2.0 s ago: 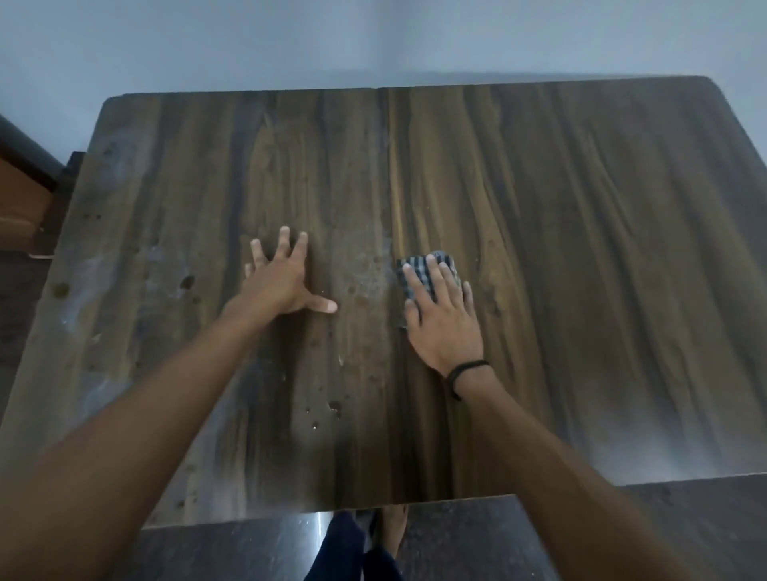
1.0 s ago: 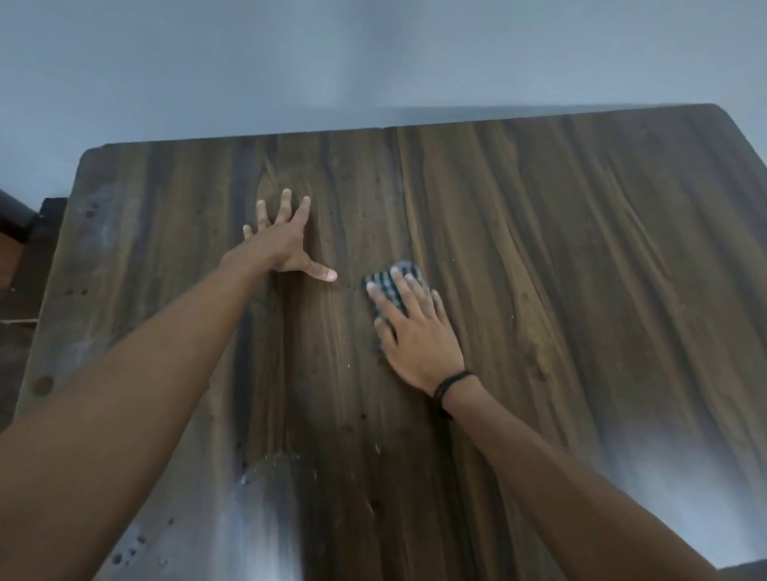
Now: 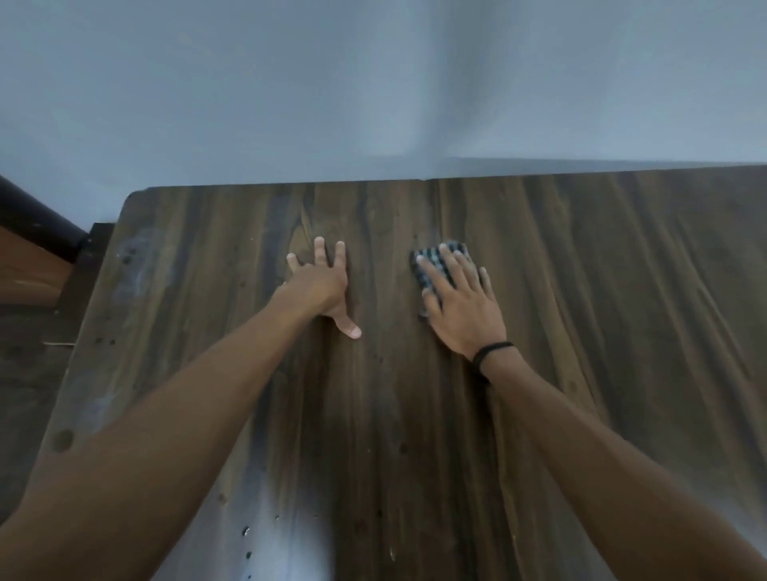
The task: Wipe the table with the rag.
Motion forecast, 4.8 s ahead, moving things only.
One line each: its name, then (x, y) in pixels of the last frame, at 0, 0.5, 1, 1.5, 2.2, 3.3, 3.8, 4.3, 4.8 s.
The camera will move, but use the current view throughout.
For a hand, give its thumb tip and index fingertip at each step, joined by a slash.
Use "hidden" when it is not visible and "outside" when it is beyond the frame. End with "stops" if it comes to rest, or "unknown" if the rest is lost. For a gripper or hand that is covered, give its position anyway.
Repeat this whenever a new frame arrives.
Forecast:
blue checkered rag: (441, 267) (404, 251) (419, 198) (409, 187) (417, 255) (433, 413) (420, 486) (396, 573) outside
left hand: (358, 336)/(337, 242) (357, 336)/(339, 241) (356, 335)/(340, 240) (356, 336)/(340, 240) (355, 334)/(338, 239) (317, 411)/(305, 308) (317, 483)/(303, 363) (318, 545)/(313, 406) (317, 547)/(313, 405)
right hand: (432, 289)/(428, 255) (401, 277)/(391, 245) (402, 221)/(401, 191) (388, 207)/(391, 178) (408, 279)/(406, 245) (412, 450)/(417, 401) (405, 524)/(403, 468) outside/(380, 558) outside

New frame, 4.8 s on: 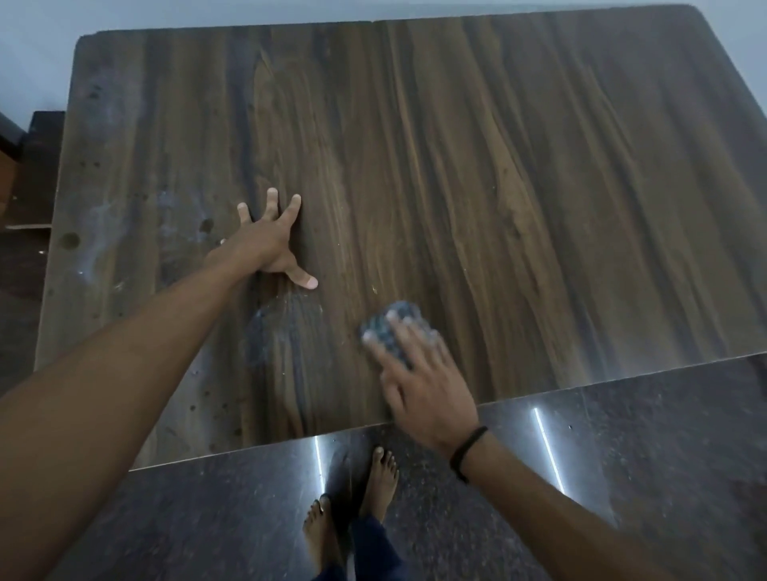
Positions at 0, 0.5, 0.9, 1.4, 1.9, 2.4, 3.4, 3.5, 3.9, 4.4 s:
blue checkered rag: (398, 334) (418, 291) (340, 350) (385, 248) (355, 219) (317, 217) (335, 123) (341, 118) (320, 129) (327, 102)
left hand: (315, 293)/(297, 198) (319, 292)/(297, 200) (276, 295)/(262, 203) (279, 275)/(260, 186) (281, 237)/(267, 155) (272, 208)/(255, 128) (265, 184)/(254, 105) stops
right hand: (389, 368)/(377, 327) (398, 317)/(400, 278) (332, 393)/(315, 353) (373, 280)/(371, 243) (351, 247)/(341, 212) (317, 250)/(301, 219) (329, 146)/(325, 117) (321, 141)/(323, 112) (313, 158)/(304, 128) (320, 124)/(313, 96)

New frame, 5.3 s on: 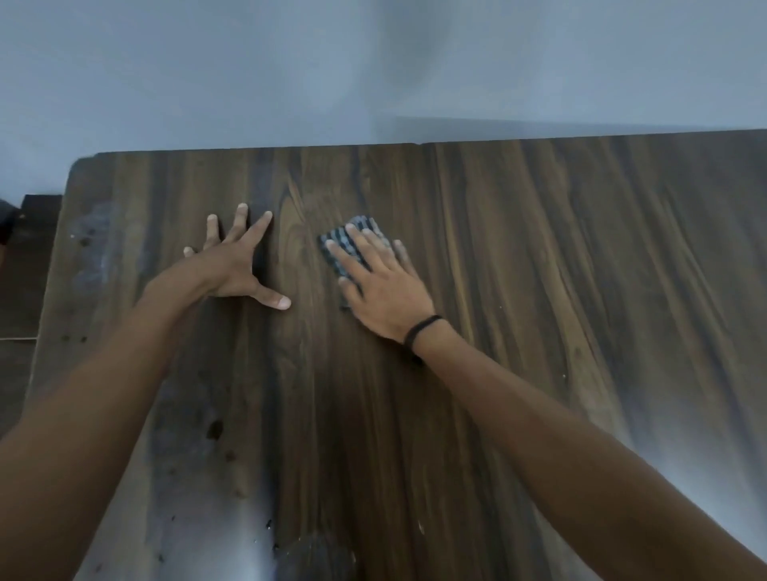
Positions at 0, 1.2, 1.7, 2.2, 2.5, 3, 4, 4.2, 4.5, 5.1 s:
blue checkered rag: (355, 244) (339, 170) (346, 162) (362, 152) (349, 156) (330, 156) (357, 188) (355, 199) (371, 210) (345, 256)
left hand: (286, 314)/(270, 215) (280, 284)/(269, 189) (281, 284)/(270, 189) (281, 284)/(269, 189) (282, 284)/(270, 189) (282, 284)/(270, 189) (282, 282)/(269, 188) (281, 284)/(269, 189) (277, 285)/(267, 193) (260, 290)/(265, 193)
right hand: (347, 276)/(339, 238) (329, 196)/(325, 161) (334, 185)/(330, 152) (342, 174)/(343, 142) (336, 179)/(333, 146) (313, 180)/(311, 147) (339, 210)/(339, 177) (344, 221)/(339, 188) (356, 235)/(355, 200) (329, 286)/(327, 248)

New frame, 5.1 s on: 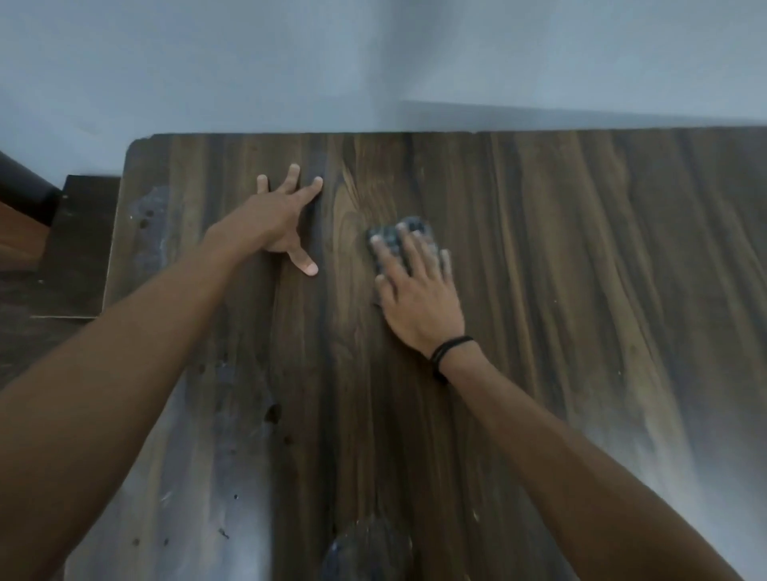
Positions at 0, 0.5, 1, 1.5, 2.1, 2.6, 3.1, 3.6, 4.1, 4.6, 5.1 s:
blue checkered rag: (401, 244) (426, 274) (414, 357) (406, 441) (434, 483) outside outside outside (392, 533) (347, 521) (307, 464)
left hand: (313, 276)/(318, 178) (310, 352)/(306, 246) (301, 414)/(293, 297) (302, 418)/(283, 312) (308, 457)/(277, 344) (309, 498)/(286, 375) (310, 501)/(284, 376) (308, 511)/(286, 373) (270, 477)/(278, 352) (256, 421)/(259, 306) (253, 427)/(260, 308)
right hand: (385, 274)/(383, 236) (405, 304)/(408, 265) (395, 389)/(392, 344) (393, 477)/(383, 428) (418, 517)/(416, 463) outside/(438, 576) outside outside (369, 569)/(377, 511) (336, 558)/(326, 505) (293, 506)/(285, 452)

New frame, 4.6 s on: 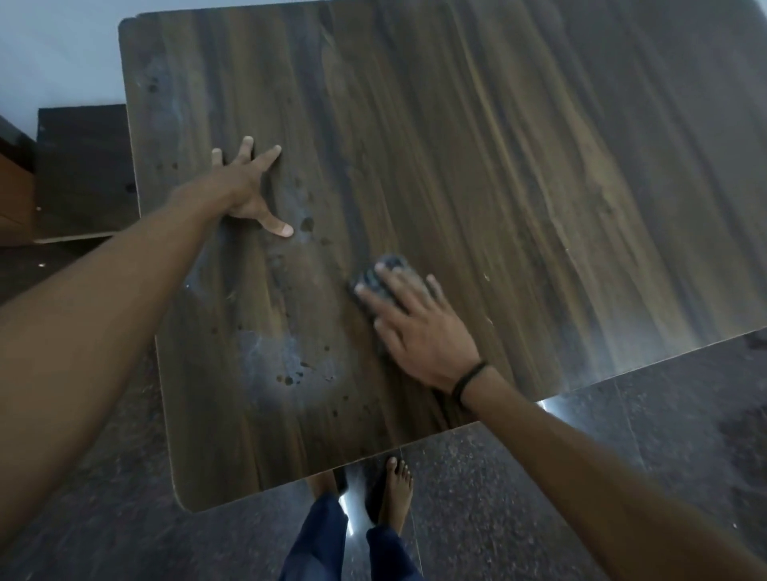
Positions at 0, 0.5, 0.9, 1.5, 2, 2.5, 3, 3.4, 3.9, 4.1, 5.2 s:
blue checkered rag: (387, 285) (345, 250) (362, 204) (364, 126) (324, 113) (308, 77) (333, 11) (290, 17) (275, 16) (311, 1) (282, 63)
left hand: (292, 241)/(274, 148) (291, 243)/(276, 149) (285, 218)/(272, 137) (266, 178)/(253, 96) (249, 115)/(230, 36) (248, 118)/(232, 38) (250, 118)/(232, 38) (250, 119)/(232, 38) (251, 120)/(232, 39) (251, 116)/(227, 36) (217, 124)/(195, 37)
right hand: (383, 314)/(367, 278) (341, 282)/(325, 247) (361, 229)/(349, 195) (357, 150)/(351, 119) (325, 138)/(312, 106) (304, 102)/(293, 72) (318, 31)/(316, 4) (286, 37)/(275, 9) (271, 37)/(261, 7) (293, 20)/outside (277, 92)/(270, 60)

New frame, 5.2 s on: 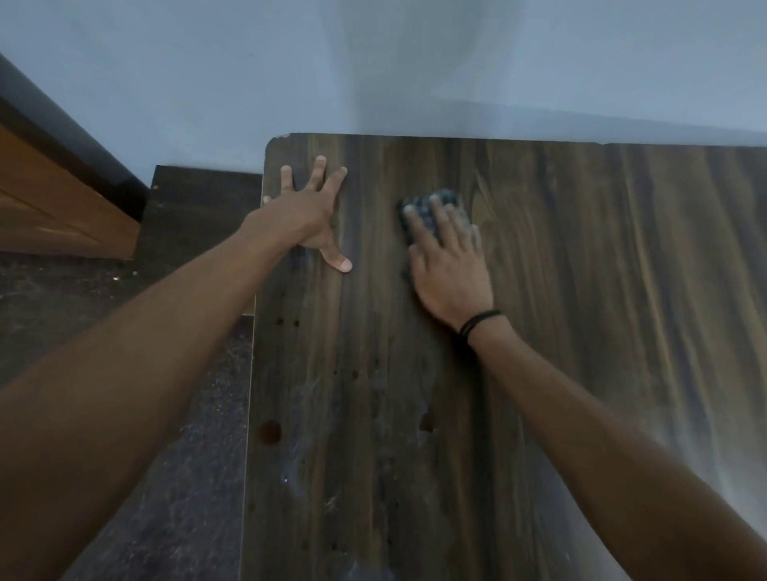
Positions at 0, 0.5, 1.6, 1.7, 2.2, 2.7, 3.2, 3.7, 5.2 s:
blue checkered rag: (431, 217) (466, 231) (460, 336) (422, 377) (444, 407) (473, 455) (461, 536) outside outside
left hand: (347, 271)/(342, 168) (347, 273)/(341, 169) (338, 416)/(341, 293) (337, 426)/(338, 300) (339, 426)/(340, 307) (350, 494)/(349, 362) (355, 554)/(348, 409) (354, 565)/(348, 417) (300, 553)/(310, 407)
right hand: (419, 247)/(418, 209) (447, 257)/(450, 220) (443, 366)/(448, 322) (410, 414)/(406, 364) (425, 441)/(426, 392) (457, 490)/(460, 435) (447, 574)/(443, 514) outside outside

